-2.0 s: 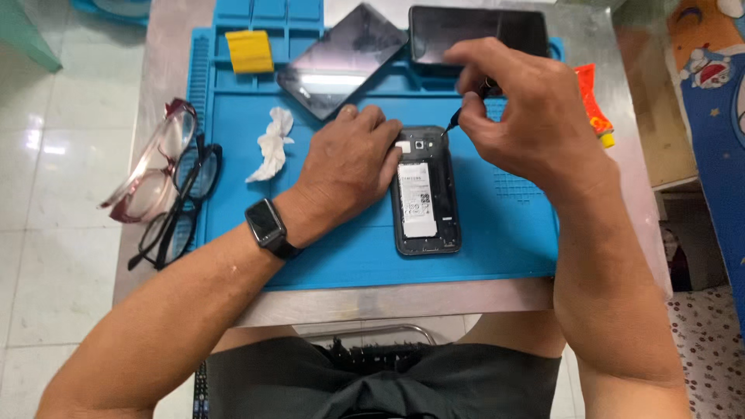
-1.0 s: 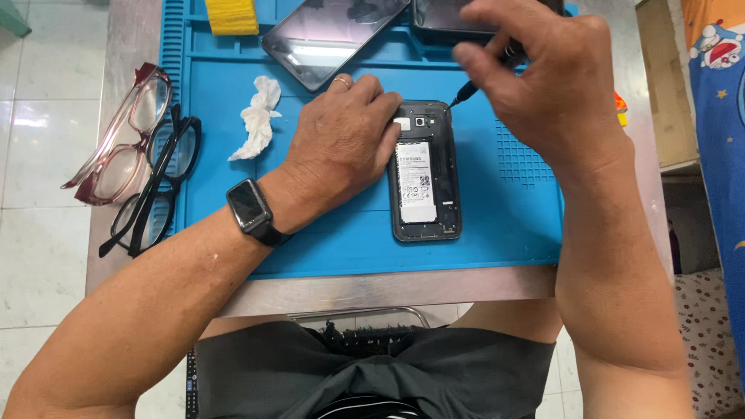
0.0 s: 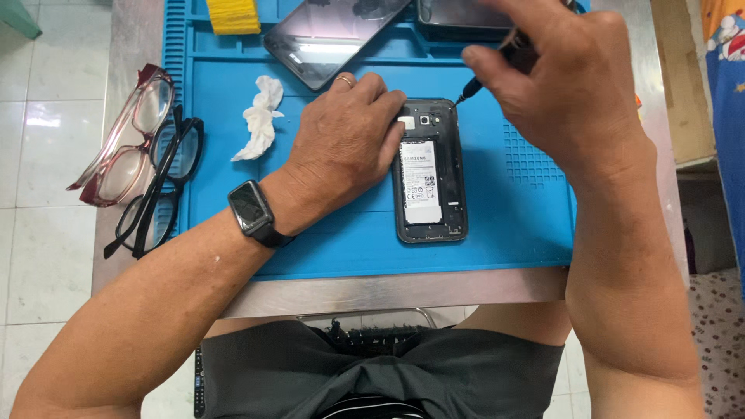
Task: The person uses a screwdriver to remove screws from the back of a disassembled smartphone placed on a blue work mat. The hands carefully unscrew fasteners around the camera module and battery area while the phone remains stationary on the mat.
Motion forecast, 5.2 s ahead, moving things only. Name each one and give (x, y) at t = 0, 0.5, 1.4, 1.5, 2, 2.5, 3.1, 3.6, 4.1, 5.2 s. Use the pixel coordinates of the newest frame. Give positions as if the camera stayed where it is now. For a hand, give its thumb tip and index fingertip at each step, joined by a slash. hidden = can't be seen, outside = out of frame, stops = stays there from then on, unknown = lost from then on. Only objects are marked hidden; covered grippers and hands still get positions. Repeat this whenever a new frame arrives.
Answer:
black precision screwdriver: (495, 64) (490, 71) (472, 91) (473, 91) (480, 72) (461, 84) (471, 79) (483, 78) (465, 90) (456, 99)
right hand: (469, 45)/(476, 3) (483, 44)/(462, 17) (461, 64)/(438, 44) (462, 64)/(438, 47) (465, 69)/(432, 26) (421, 79)/(412, 34) (457, 87)/(418, 25) (443, 76)/(454, 16) (458, 84)/(427, 19) (474, 111)/(418, 62)

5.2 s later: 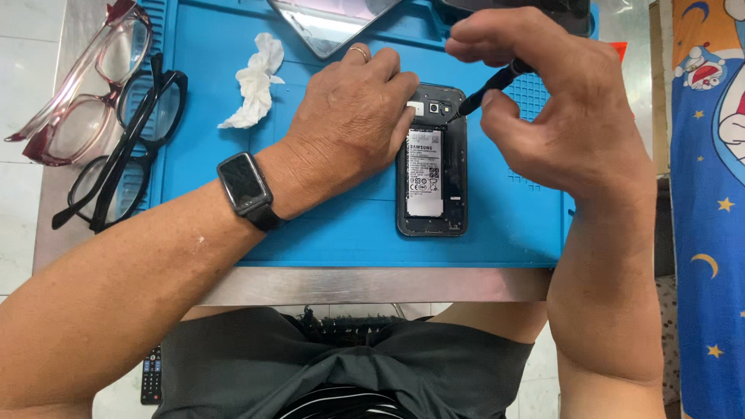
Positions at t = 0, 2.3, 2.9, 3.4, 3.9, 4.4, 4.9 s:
black precision screwdriver: (491, 86) hidden (507, 96) (518, 82) (523, 85) (509, 85) (511, 83)
left hand: (411, 111)/(398, 97) (397, 123)/(390, 112) (417, 119)/(407, 102) (416, 121)/(410, 98) (417, 120)/(410, 100) (416, 119)/(406, 101) (415, 118)/(404, 102)

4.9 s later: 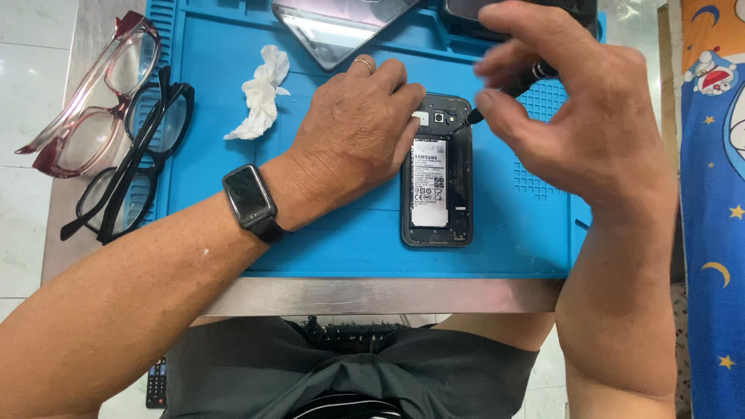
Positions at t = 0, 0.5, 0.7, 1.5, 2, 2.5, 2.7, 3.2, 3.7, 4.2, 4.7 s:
black precision screwdriver: (510, 91) (515, 94) (517, 96) (518, 79) (497, 78) (493, 76) (502, 73) (501, 72) (487, 88) (477, 85) (479, 77)
right hand: (488, 86)/(487, 24) (490, 80)/(496, 38) (479, 82)/(502, 45) (498, 50)/(515, 17) (478, 55)/(489, 22) (477, 49)/(489, 28) (485, 43)/(497, 35) (480, 45)/(498, 32) (476, 67)/(477, 58) (466, 66)/(470, 42) (491, 90)/(458, 28)

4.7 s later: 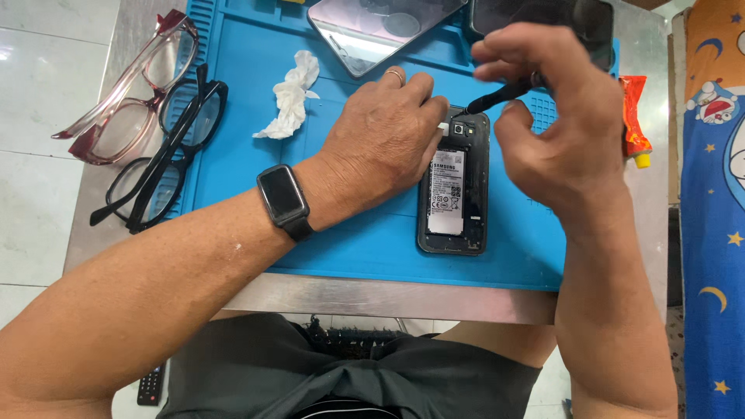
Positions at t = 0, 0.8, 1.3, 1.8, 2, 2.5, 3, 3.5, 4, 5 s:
black precision screwdriver: (508, 92) (517, 81) (509, 69) (510, 82) (507, 88) (494, 90) (512, 82) (507, 85) (501, 86) (501, 89)
left hand: (439, 130)/(429, 119) (442, 129)/(427, 122) (428, 120)/(427, 120) (426, 119)/(422, 123) (428, 121)/(424, 122) (424, 122)/(425, 120) (427, 120)/(423, 121) stops
right hand: (517, 105)/(492, 46) (508, 86)/(520, 10) (488, 59)/outside (511, 56)/(503, 31) (487, 65)/(490, 39) (499, 96)/(463, 36) (489, 70)/(504, 15) (484, 68)/(498, 22) (485, 81)/(493, 12) (510, 103)/(477, 36)

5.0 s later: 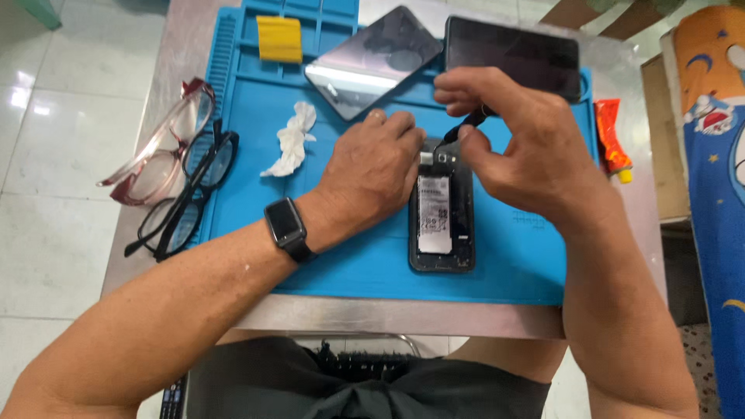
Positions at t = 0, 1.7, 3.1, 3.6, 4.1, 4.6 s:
black precision screwdriver: (468, 123) (487, 129) (480, 130) (483, 129) (476, 131) (475, 133)
left hand: (418, 153)/(411, 152) outside (414, 159)/(410, 160) (411, 157)/(408, 159) (412, 152)/(404, 160) (417, 154)/(407, 157)
right hand: (478, 134)/(441, 83) (490, 115)/(476, 72) (478, 121)/(463, 81) (472, 111)/(466, 82) (459, 123)/(461, 73) (468, 119)/(464, 79)

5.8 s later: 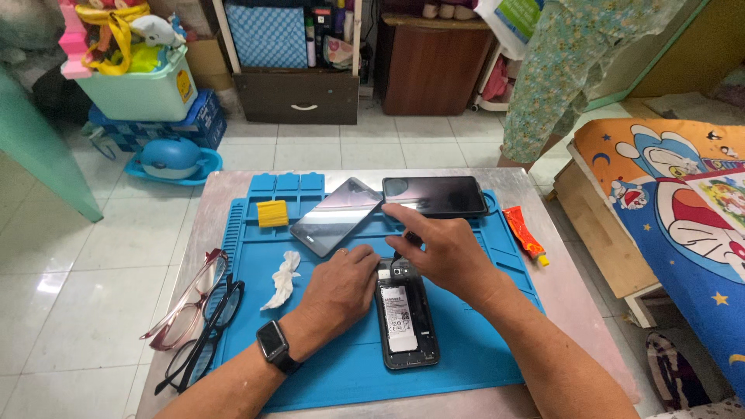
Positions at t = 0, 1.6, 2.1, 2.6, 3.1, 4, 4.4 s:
left hand: (380, 275)/(373, 274) (378, 269)/(379, 271) (369, 268)/(370, 268) (377, 271)/(376, 255) (379, 272)/(375, 255) (365, 276)/(365, 269) (365, 275)/(364, 269)
right hand: (390, 242)/(386, 209) (407, 223)/(425, 241) (406, 235)/(422, 244) (403, 235)/(391, 219) (390, 232)/(391, 222) (392, 234)/(389, 209) (401, 235)/(393, 209)

